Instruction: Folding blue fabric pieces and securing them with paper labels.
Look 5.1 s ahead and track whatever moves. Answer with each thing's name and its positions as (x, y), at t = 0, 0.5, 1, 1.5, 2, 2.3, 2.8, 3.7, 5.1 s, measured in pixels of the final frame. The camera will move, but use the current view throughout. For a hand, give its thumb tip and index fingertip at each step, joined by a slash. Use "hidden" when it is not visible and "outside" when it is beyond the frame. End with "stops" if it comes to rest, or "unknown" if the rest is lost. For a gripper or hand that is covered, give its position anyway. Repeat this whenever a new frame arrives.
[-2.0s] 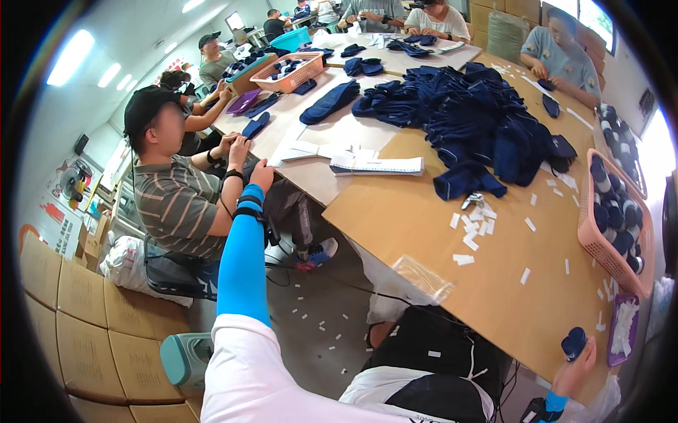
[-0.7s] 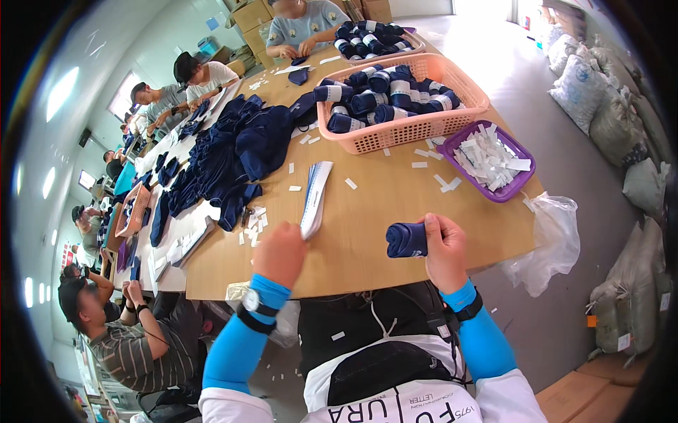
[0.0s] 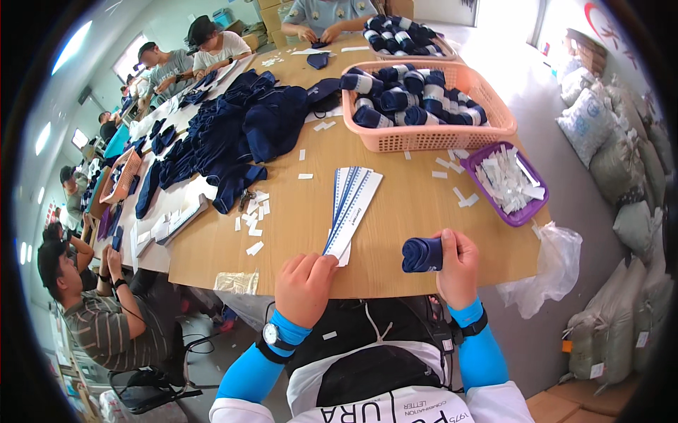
navy blue fabric piece: (423, 255) (431, 249) (433, 242) (444, 240) (442, 244) (440, 245) (441, 243) (489, 218) (402, 258)
white paper label strip: hidden hidden (325, 212) (316, 235) (314, 246) (319, 247) (311, 249) (277, 232) (277, 232)
left hand: (331, 269)/(333, 264) (336, 277)/(344, 262) (283, 258)/(278, 242) (300, 289)/(282, 267) (317, 309)/(319, 279) (318, 310)/(320, 287) (316, 302)/(319, 286) (383, 311)/(376, 304) (338, 278)/(350, 266)
right hand: (445, 230)/(429, 241) (453, 228)/(437, 238) (458, 222)/(441, 231) (465, 221)/(451, 228) (465, 224)/(451, 229) (463, 223)/(448, 229) (462, 224)/(449, 227) (488, 221)/(493, 204) (431, 251)/(425, 250)

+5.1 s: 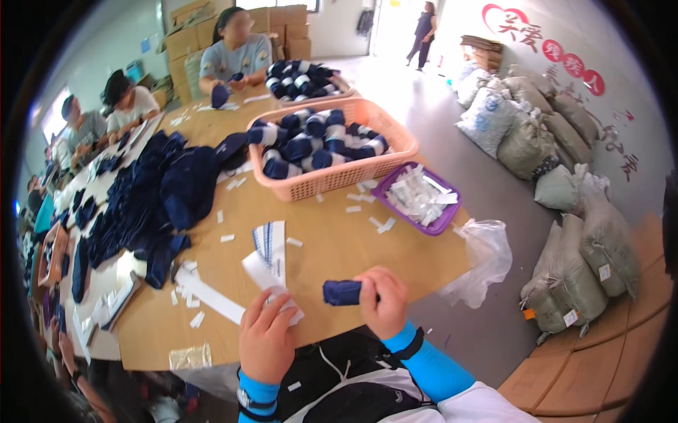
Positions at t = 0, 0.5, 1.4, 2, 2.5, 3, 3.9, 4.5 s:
navy blue fabric piece: (344, 292) (324, 297) (326, 282) (324, 282) (326, 280) (326, 279) (324, 293) (319, 290)
purple basket of paper scraps: (417, 198) (417, 198) (417, 198) (427, 206) (228, 197) (234, 215) stops
left hand: (289, 326)/(297, 312) (332, 304)/(325, 282) (331, 325)/(343, 302) (337, 323)/(346, 300) (340, 321)/(348, 299) (342, 325)/(348, 303) (324, 335)/(332, 319) (328, 328)/(328, 314)
right hand: (369, 278)/(363, 278) (331, 295)/(333, 280) (426, 238)/(423, 220) (463, 239)/(465, 235) (296, 226)/(287, 220) (299, 250)/(287, 232) (356, 329)/(351, 319) (334, 295)/(349, 303)

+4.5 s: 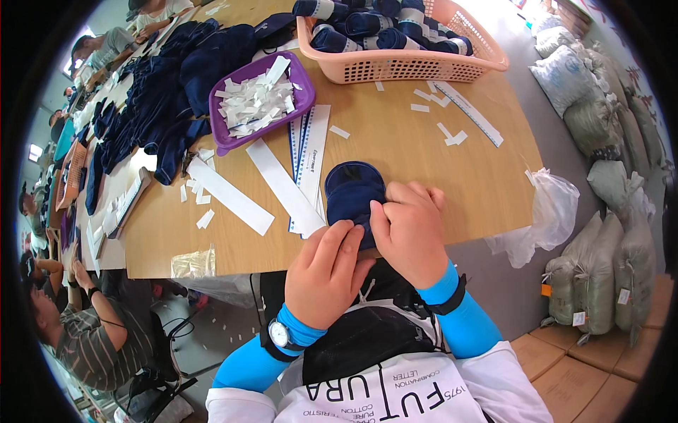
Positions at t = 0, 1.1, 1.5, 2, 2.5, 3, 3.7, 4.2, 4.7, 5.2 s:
navy blue fabric piece: (355, 201) (355, 203) (355, 200) (364, 202) (366, 204) (369, 209) (365, 222) (366, 222) (368, 251) (360, 270)
left hand: (355, 250)/(361, 233) (347, 244)/(357, 226) (353, 238)/(357, 215) (355, 232)/(359, 204) (353, 232)/(358, 206) (348, 227)/(351, 205) (351, 228)/(347, 208) (348, 230)/(351, 212) (355, 254)/(358, 235) (365, 280)/(357, 257)
right hand: (372, 209)/(386, 223) (376, 195)/(382, 202) (375, 190)/(384, 198) (364, 183)/(372, 183) (366, 181)/(366, 181) (371, 191)/(370, 192) (372, 239)/(372, 209) (364, 235)/(371, 206) (360, 264)/(372, 234) (362, 288)/(364, 259)

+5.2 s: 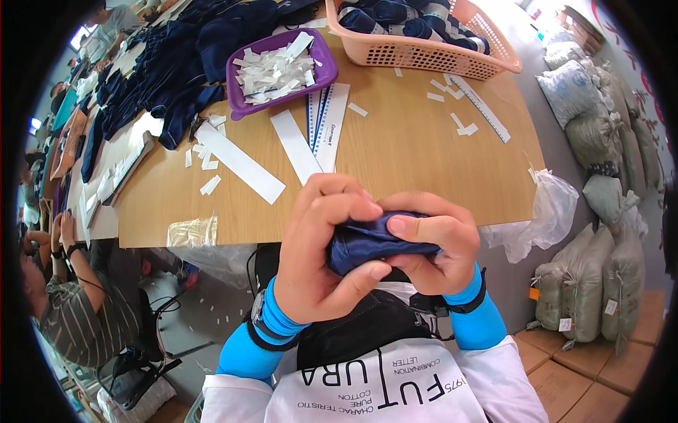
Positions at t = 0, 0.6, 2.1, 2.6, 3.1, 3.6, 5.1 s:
navy blue fabric piece: (379, 240) (414, 192) (373, 187) (409, 178) (433, 162) (425, 159) (426, 160)
white paper label strip: (240, 162) (240, 162) (263, 196) (267, 130) (232, 215) (241, 216) (243, 222)
left hand: (383, 251)/(380, 224) (291, 235)/(270, 184) (253, 201)/(244, 196) (223, 142)/(224, 150) (272, 228)/(271, 228) (278, 237)/(271, 237) (284, 246)/(290, 230)
right hand: (377, 261)/(386, 228) (431, 194)/(425, 177) (387, 190)/(386, 172) (425, 180)/(420, 165) (450, 164)/(443, 153) (443, 158)/(436, 150) (443, 160)/(437, 149)

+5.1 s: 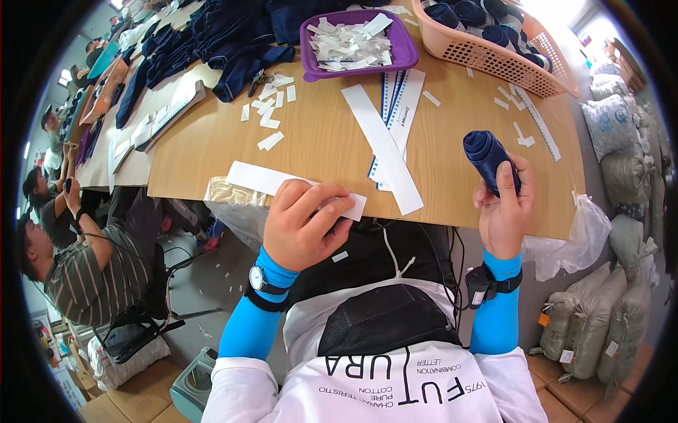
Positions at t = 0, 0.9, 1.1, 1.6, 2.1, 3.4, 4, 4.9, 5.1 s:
white paper label strip: (296, 187) (297, 188) (298, 187) (300, 197) (300, 197) (305, 195) (303, 200) (302, 177) (302, 177)
left hand: (334, 219)/(348, 203) (334, 217)/(345, 204) (339, 217)/(346, 207) (334, 224)/(337, 210) (329, 228)/(332, 209) (337, 209)/(341, 202) (326, 221)/(330, 203) (394, 230)/(403, 215) (397, 222)/(408, 212)

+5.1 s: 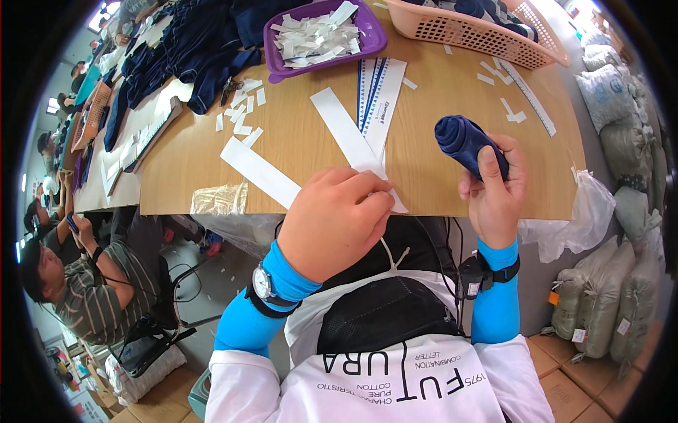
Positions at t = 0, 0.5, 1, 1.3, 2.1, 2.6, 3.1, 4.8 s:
navy blue fabric piece: (470, 147) (467, 148) (465, 149) (470, 151) (619, 111) hidden hidden outside
white paper label strip: (358, 150) (379, 176) (303, 274) (317, 219) (397, 166) outside outside outside
left hand: (380, 217)/(389, 206) (374, 226)/(366, 225) (313, 251)/(312, 248) (312, 205)/(310, 198) unknown

